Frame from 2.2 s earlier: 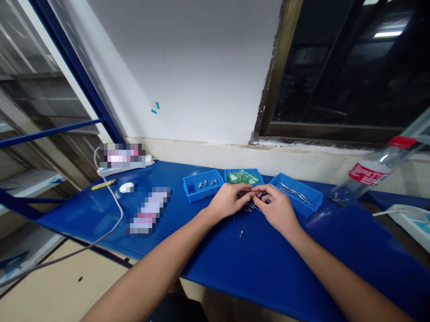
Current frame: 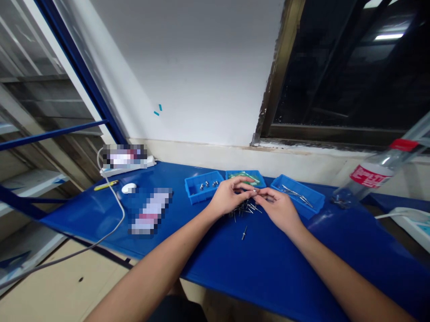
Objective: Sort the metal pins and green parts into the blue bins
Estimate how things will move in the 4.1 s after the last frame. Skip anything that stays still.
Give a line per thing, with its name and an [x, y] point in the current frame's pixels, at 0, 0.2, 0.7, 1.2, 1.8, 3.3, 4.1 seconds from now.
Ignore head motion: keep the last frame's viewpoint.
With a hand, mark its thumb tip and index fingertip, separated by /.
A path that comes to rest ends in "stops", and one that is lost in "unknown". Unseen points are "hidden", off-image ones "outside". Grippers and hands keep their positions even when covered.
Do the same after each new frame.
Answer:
thin metal pin: [257, 191] [258, 190] [273, 177] hidden hidden hidden hidden
left hand: [257, 194]/[255, 183] [256, 193]/[255, 183] [264, 231]/[268, 211] [256, 215]/[263, 211] [252, 208]/[259, 208] [249, 196]/[250, 182] [255, 194]/[248, 179]
right hand: [255, 195]/[254, 196] [257, 192]/[258, 193] [272, 182]/[266, 184] [280, 180]/[276, 182] [270, 184]/[266, 185] [255, 195]/[253, 194] [253, 197]/[250, 200]

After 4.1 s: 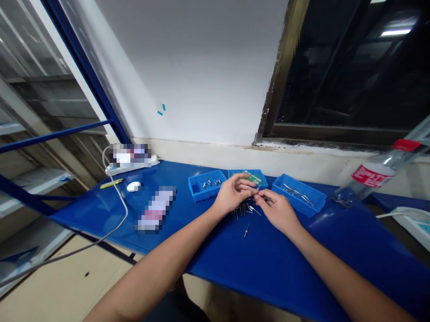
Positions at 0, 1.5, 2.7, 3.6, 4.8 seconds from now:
left hand: [257, 192]/[251, 178] [249, 177]/[251, 177] [248, 177]/[253, 180] [250, 179]/[255, 184] [254, 191]/[258, 190]
right hand: [255, 196]/[252, 199] [267, 186]/[265, 190] [236, 212]/[228, 205] [240, 211]/[233, 211] [261, 192]/[256, 192]

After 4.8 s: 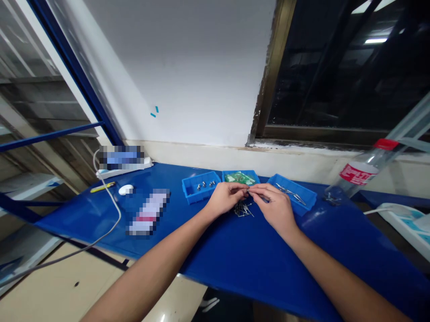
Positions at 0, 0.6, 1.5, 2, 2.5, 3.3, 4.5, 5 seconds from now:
small metal fitting: [247, 190] [249, 191] [250, 191] [219, 175] hidden hidden hidden hidden
left hand: [248, 192]/[252, 190] [250, 193]/[249, 196] [246, 195]/[248, 190] [253, 215]/[255, 205] [244, 194]/[243, 193] [247, 193]/[248, 194] [244, 184]/[241, 191] [245, 189]/[248, 189]
right hand: [254, 193]/[249, 193] [252, 195]/[249, 192] [251, 195]/[249, 191] [221, 179]/[219, 177] [242, 200]/[240, 200] [243, 209]/[237, 208] [253, 194]/[253, 185] [253, 191]/[254, 182]

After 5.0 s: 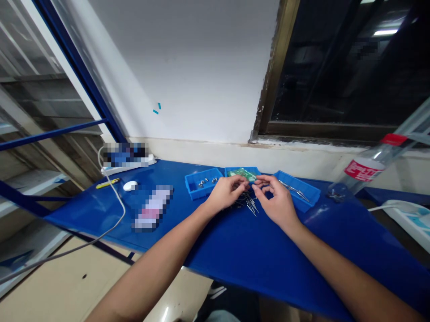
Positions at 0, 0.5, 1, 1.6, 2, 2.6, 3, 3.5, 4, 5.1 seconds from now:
thin metal pin: [253, 183] [253, 184] [251, 189] [250, 191] [251, 188] [249, 186] [254, 187] hidden hidden hidden
left hand: [248, 185]/[250, 185] [249, 189]/[253, 179] [251, 191]/[252, 184] [248, 196]/[253, 176] [251, 186]/[248, 174] [250, 181]/[243, 182] [254, 190]/[254, 187] [259, 222]/[264, 212] [249, 205]/[255, 207] [245, 190]/[251, 180]
right hand: [256, 187]/[257, 178] [255, 192]/[253, 182] [251, 192]/[249, 188] [252, 191]/[250, 192] [251, 191]/[249, 194] [251, 191]/[249, 189] [252, 191]/[250, 190] [278, 175]/[268, 179] [272, 176]/[265, 181] [256, 186]/[255, 183]

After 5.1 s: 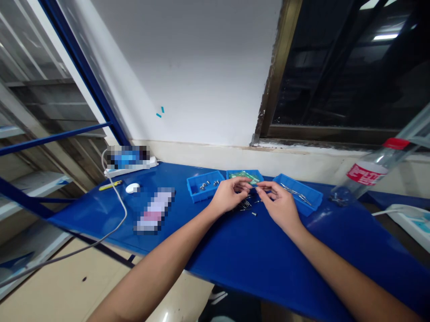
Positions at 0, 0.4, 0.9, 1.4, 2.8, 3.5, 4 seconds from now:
left hand: [247, 193]/[253, 183] [250, 193]/[253, 185] [250, 195]/[253, 177] [257, 196]/[255, 183] [257, 192]/[256, 186] [257, 190]/[258, 188] [261, 218]/[267, 205]
right hand: [258, 189]/[257, 186] [260, 190]/[258, 186] [257, 196]/[254, 194] [259, 196]/[256, 193] [257, 190]/[254, 190] [257, 191]/[254, 191] [276, 178]/[268, 183]

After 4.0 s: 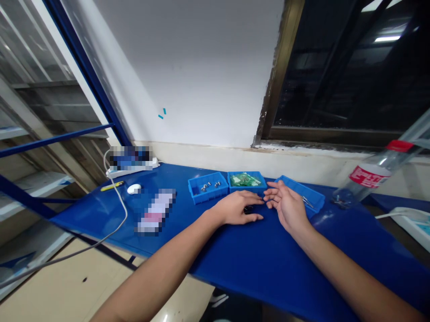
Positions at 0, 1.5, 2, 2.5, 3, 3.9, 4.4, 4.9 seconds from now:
left hand: [262, 220]/[269, 207] [255, 193]/[255, 182] [252, 195]/[251, 177] [252, 195]/[254, 179] [258, 194]/[254, 180] [258, 193]/[258, 180] [261, 223]/[265, 213] [255, 214]/[256, 213]
right hand: [278, 180]/[269, 185] [259, 198]/[255, 188] [257, 196]/[253, 194] [259, 192]/[256, 195] [255, 196]/[255, 197] [255, 195]/[252, 196] [279, 181]/[271, 184] [273, 182]/[267, 186]

